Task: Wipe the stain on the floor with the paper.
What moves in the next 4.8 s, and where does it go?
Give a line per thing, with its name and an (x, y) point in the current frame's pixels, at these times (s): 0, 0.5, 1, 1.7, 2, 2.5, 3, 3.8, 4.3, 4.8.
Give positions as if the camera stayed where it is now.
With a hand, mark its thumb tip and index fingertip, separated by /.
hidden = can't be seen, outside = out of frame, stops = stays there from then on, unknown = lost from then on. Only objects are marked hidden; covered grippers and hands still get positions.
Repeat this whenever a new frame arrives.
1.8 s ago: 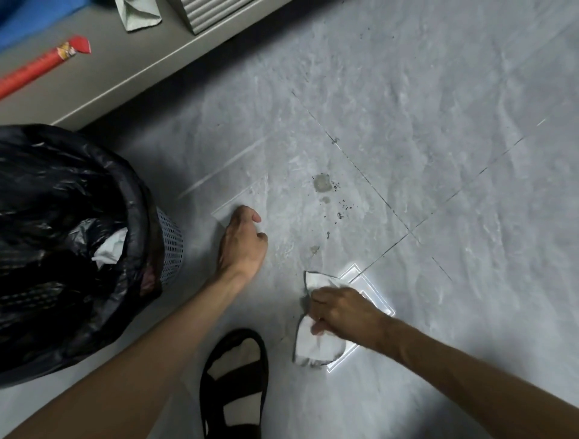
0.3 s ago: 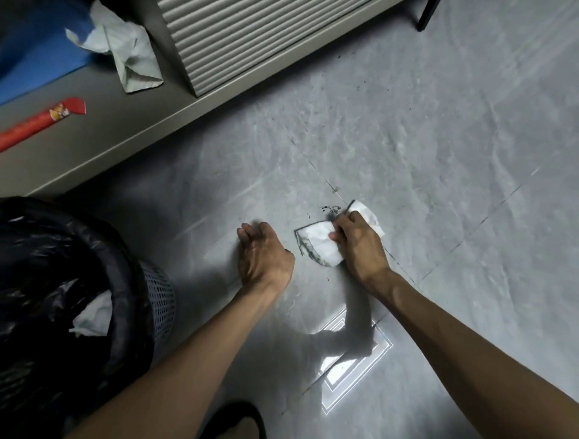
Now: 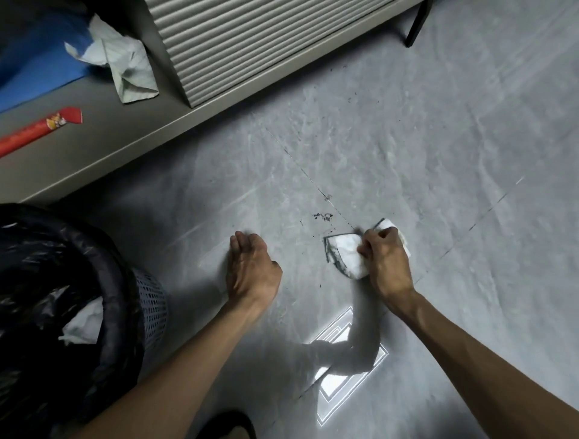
white paper tissue: (360, 250) (320, 220) (352, 222) (370, 106) (351, 109) (319, 115) (379, 110) (364, 174) (338, 214) (314, 218)
left hand: (261, 262)/(254, 240) (263, 252)/(258, 239) (277, 233)/(249, 215) (280, 191)/(257, 170) (288, 189)/(263, 168) (286, 187)/(269, 177) (285, 191)/(275, 187) (273, 199)/(270, 195) (265, 218)/(265, 212) (240, 227)/(236, 222)
right hand: (364, 241)/(365, 251) (326, 220)/(324, 219) (359, 222)/(366, 213) (380, 100)/(378, 98) unknown

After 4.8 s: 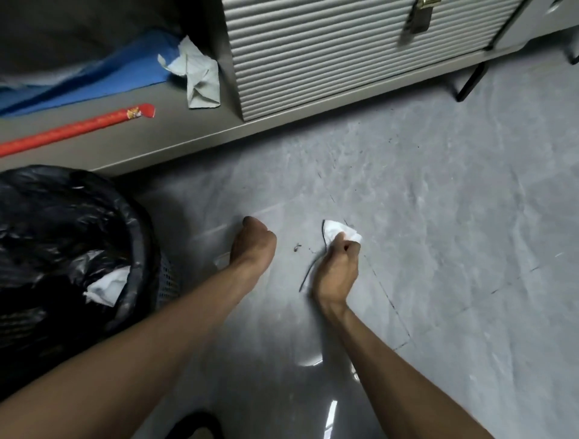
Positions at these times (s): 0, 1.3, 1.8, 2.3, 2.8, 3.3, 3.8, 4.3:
white paper tissue: (332, 243) (293, 249) (265, 261) (306, 211) (322, 285) (314, 319) (311, 334) (342, 280)
left hand: (261, 235)/(259, 230) (236, 265)/(236, 247) (225, 262)/(222, 248) (250, 254)/(249, 235) (267, 255)/(272, 237) (267, 265)/(274, 247) (273, 265)/(276, 246) (276, 265)/(278, 248)
right hand: (343, 235)/(334, 249) (292, 253)/(283, 258) (262, 266)/(256, 270) (319, 216)/(304, 216) (323, 277)/(310, 270) (323, 330)/(308, 295) (324, 342)/(309, 330) (350, 276)/(343, 275)

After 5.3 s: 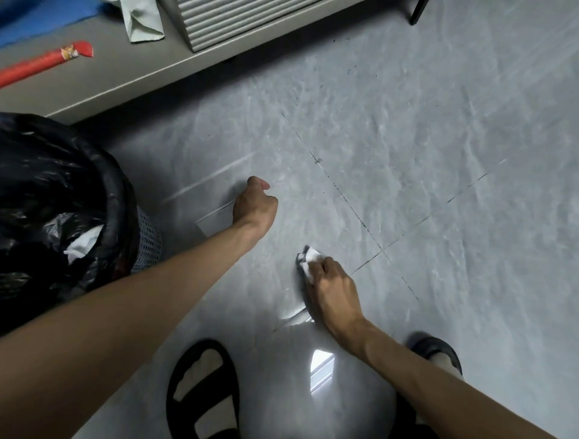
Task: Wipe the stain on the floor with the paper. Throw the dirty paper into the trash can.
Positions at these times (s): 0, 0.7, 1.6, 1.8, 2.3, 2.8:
white paper tissue: (308, 263) (292, 283) (339, 236) (334, 258) (300, 199) (34, 170)
left hand: (266, 200)/(267, 186) (264, 201)/(264, 186) (260, 199)/(259, 184) (262, 203)/(262, 189) (261, 166)/(267, 164) outside
right hand: (310, 286)/(315, 272) (292, 291)/(304, 270) (346, 233)/(344, 228) (332, 256)/(331, 251) (299, 194)/(297, 190) outside

